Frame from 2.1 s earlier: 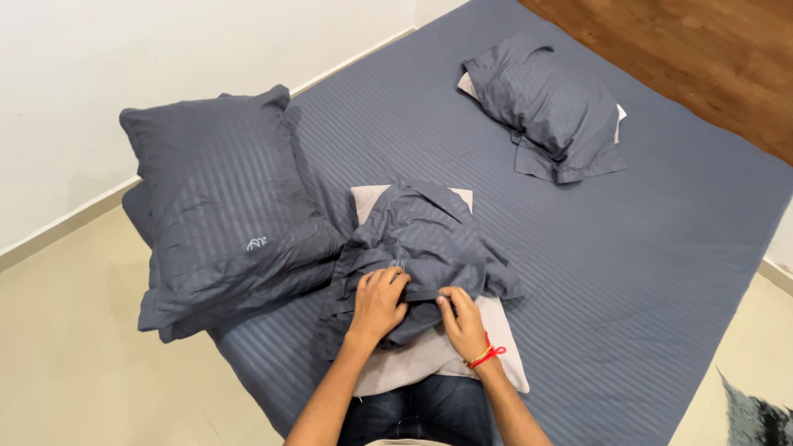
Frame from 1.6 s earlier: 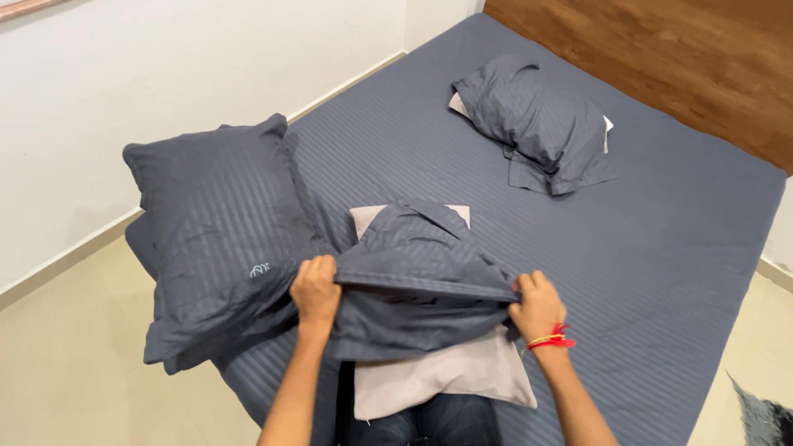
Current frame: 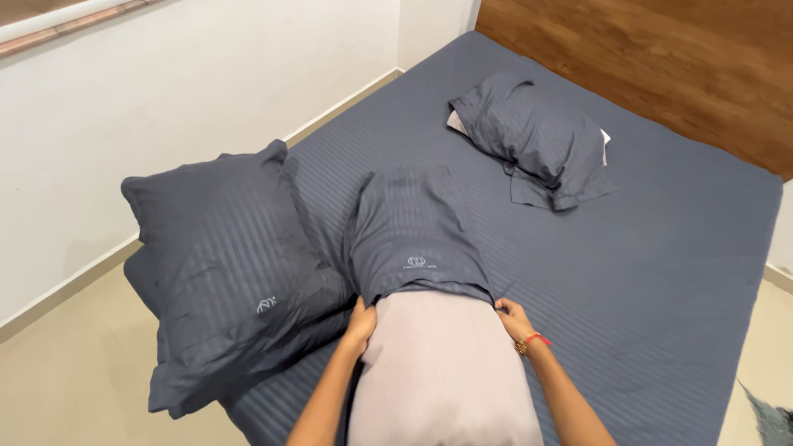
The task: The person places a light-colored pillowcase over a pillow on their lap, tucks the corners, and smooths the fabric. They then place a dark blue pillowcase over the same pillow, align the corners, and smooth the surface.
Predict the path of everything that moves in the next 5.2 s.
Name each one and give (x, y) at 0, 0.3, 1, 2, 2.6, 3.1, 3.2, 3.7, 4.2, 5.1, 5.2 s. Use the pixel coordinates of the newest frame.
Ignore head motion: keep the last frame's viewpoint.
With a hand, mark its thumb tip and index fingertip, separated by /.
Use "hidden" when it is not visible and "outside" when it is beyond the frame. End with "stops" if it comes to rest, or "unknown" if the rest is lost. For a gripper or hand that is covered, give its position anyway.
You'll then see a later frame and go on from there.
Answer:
dark blue striped pillowcase: (415, 238) (420, 288) (430, 236) (414, 234) (406, 237) (418, 243) (415, 244) (418, 245) (413, 238) (414, 254) (411, 254)
light beige pillow: (440, 368) (432, 414) (428, 360) (419, 343) (418, 357) (437, 355) (437, 352) (441, 351) (431, 345) (425, 372) (426, 372)
left hand: (372, 307)/(368, 288) (337, 362)/(339, 346) (372, 246)/(355, 232) (378, 275)/(364, 270) (392, 290)/(372, 305) (369, 294)/(364, 300) (382, 282)/(381, 274) (445, 308)/(424, 290) (427, 270)/(428, 264) (413, 289)/(412, 283) (403, 292)/(404, 285)
right hand: (491, 311)/(488, 309) (524, 379)/(517, 370) (516, 262)/(523, 251) (405, 286)/(425, 281) (409, 265)/(413, 247) (495, 268)/(492, 257) (492, 268)/(487, 258) (472, 283)/(476, 287) (485, 285)/(483, 284) (489, 352)/(490, 342) (475, 335)/(476, 322)

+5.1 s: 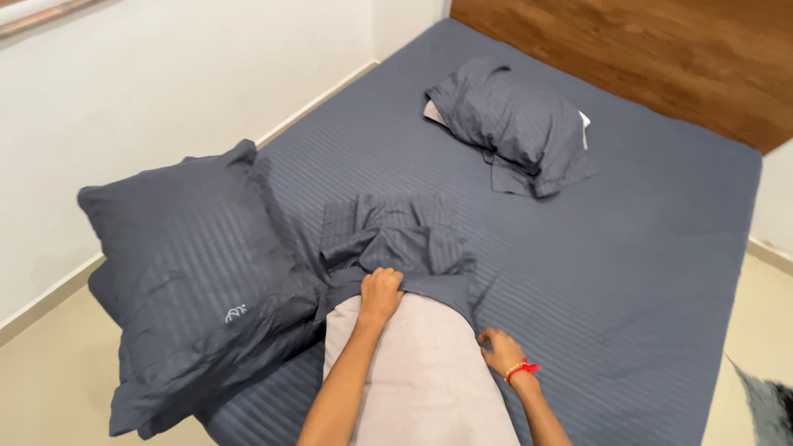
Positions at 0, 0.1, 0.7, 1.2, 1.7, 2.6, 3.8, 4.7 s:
dark blue striped pillowcase: (399, 251) (396, 252) (397, 251) (399, 256) (403, 270) (400, 261) (409, 292) (415, 301)
light beige pillow: (414, 372) (414, 371) (409, 366) (411, 385) (418, 405) (425, 388) (436, 424) (435, 424)
left hand: (399, 287)/(398, 281) (389, 290)/(390, 283) (327, 318)/(327, 309) (347, 326)/(354, 311) (366, 332)/(369, 326) (347, 336)/(345, 329) (364, 374)/(378, 365) (379, 375)/(383, 368)
right hand: (480, 347)/(480, 338) (463, 331)/(464, 319) (324, 383)/(345, 347) (366, 348)/(365, 336) (404, 342)/(397, 330) (461, 334)/(459, 335) (512, 368)/(504, 363) (476, 354)/(481, 353)

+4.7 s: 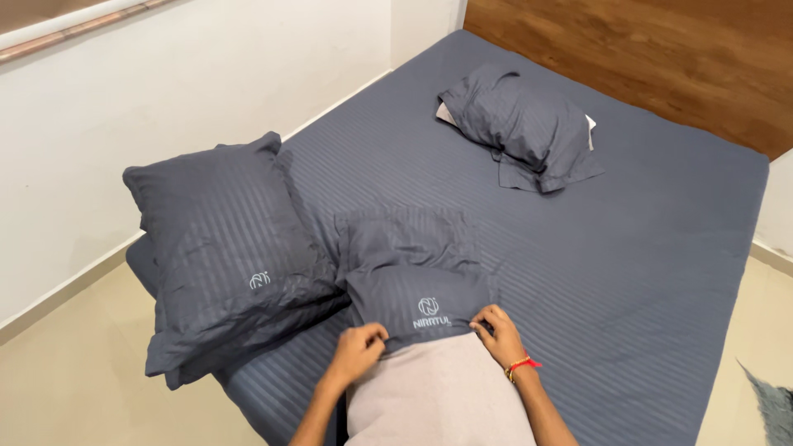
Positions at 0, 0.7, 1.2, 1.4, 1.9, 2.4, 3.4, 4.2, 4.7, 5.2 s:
dark blue striped pillowcase: (414, 275) (420, 274) (419, 274) (421, 275) (410, 274) (411, 281) (429, 289) (423, 287) stops
left hand: (382, 340)/(385, 335) (397, 324)/(396, 324) (402, 326)/(398, 327) (392, 315)/(386, 318) (361, 309)/(362, 306) (373, 322)/(363, 310) (401, 314)/(396, 305) (389, 321)/(387, 322) (372, 307)/(370, 303) (365, 321)/(361, 320)
right hand: (471, 323)/(476, 323) (485, 317)/(486, 318) (490, 319)/(493, 334) (489, 336)/(498, 356) (446, 316)/(448, 307) (457, 315)/(457, 316) (457, 335)/(459, 335) (486, 330)/(488, 339) (462, 315)/(462, 301) (463, 317)/(461, 319)

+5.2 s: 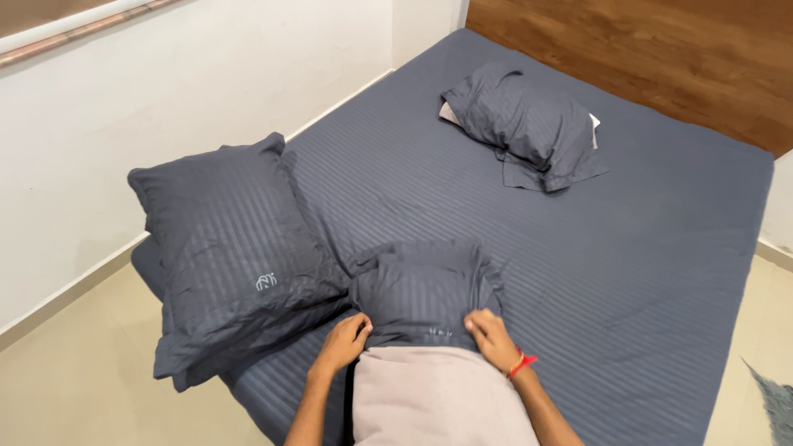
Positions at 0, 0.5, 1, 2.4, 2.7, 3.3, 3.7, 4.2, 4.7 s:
dark blue striped pillowcase: (426, 292) (427, 293) (429, 297) (429, 282) (435, 281) (418, 271) (422, 285) (415, 289) (407, 296)
light beige pillow: (436, 390) (439, 389) (438, 390) (449, 369) (451, 376) (427, 375) (424, 390) (429, 394) (435, 395)
left hand: (371, 325)/(367, 323) (398, 310)/(395, 308) (373, 312)/(373, 309) (438, 248)/(424, 247) (430, 242)/(414, 239) (361, 315)/(366, 297) (361, 315)/(360, 295) (363, 343)/(365, 330) (374, 367)/(382, 360)
right hand: (470, 322)/(468, 323) (466, 324)/(468, 322) (488, 334)/(501, 346) (510, 321)/(514, 315) (523, 358)/(520, 347) (458, 332)/(451, 316) (408, 360)/(400, 350) (420, 339)/(413, 327) (427, 331)/(415, 319)

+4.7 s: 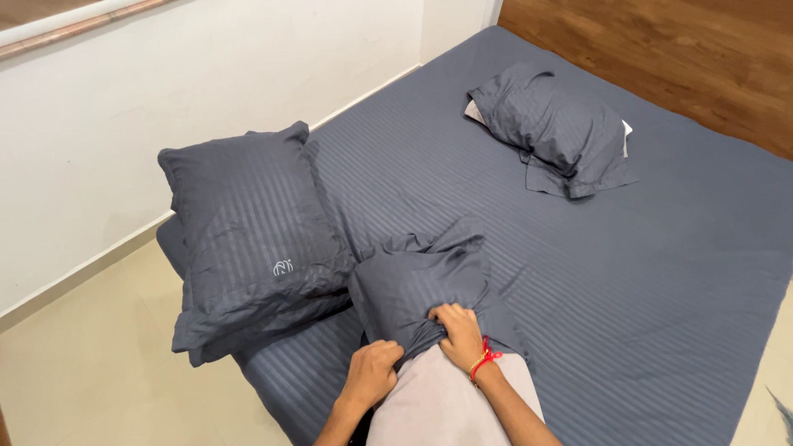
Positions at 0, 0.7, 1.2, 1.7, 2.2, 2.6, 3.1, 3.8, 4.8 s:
dark blue striped pillowcase: (425, 295) (426, 294) (434, 299) (443, 298) (436, 294) (441, 299) (436, 305) (431, 300) (438, 302)
left hand: (387, 362)/(395, 356) (431, 305)/(428, 302) (436, 315)/(435, 316) (421, 313)/(413, 303) (384, 292)/(380, 283) (368, 304)/(370, 301) (368, 325)/(364, 296) (373, 320)/(373, 311) (395, 291)/(395, 281)
right hand: (442, 332)/(431, 319) (457, 336)/(450, 323) (484, 312)/(490, 310) (486, 326)/(491, 326) (499, 304)/(504, 320) (516, 340)/(516, 356) (508, 339)/(513, 327) (465, 310)/(465, 297) (423, 306)/(424, 308)

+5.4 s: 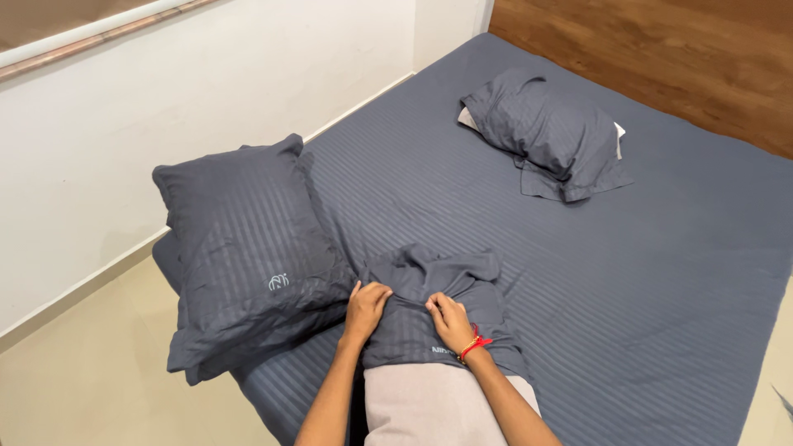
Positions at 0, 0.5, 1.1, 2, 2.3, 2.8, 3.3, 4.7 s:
dark blue striped pillowcase: (436, 310) (431, 310) (433, 314) (438, 308) (436, 309) (440, 308) (434, 320) (423, 330)
light beige pillow: (437, 396) (438, 397) (440, 400) (459, 396) (457, 398) (457, 401) (444, 431) (433, 435)
left hand: (390, 291)/(388, 290) (378, 299)/(374, 297) (378, 309)/(370, 311) (435, 312)/(428, 308) (430, 311)/(424, 309) (424, 315)/(417, 304) (418, 363)/(412, 333) (362, 350)/(366, 343)
right hand: (428, 303)/(431, 304) (426, 307)/(427, 309) (427, 303)/(429, 305) (490, 322)/(496, 327) (499, 318)/(502, 330) (497, 355)/(499, 342) (455, 378)/(459, 356) (398, 356)/(398, 338)

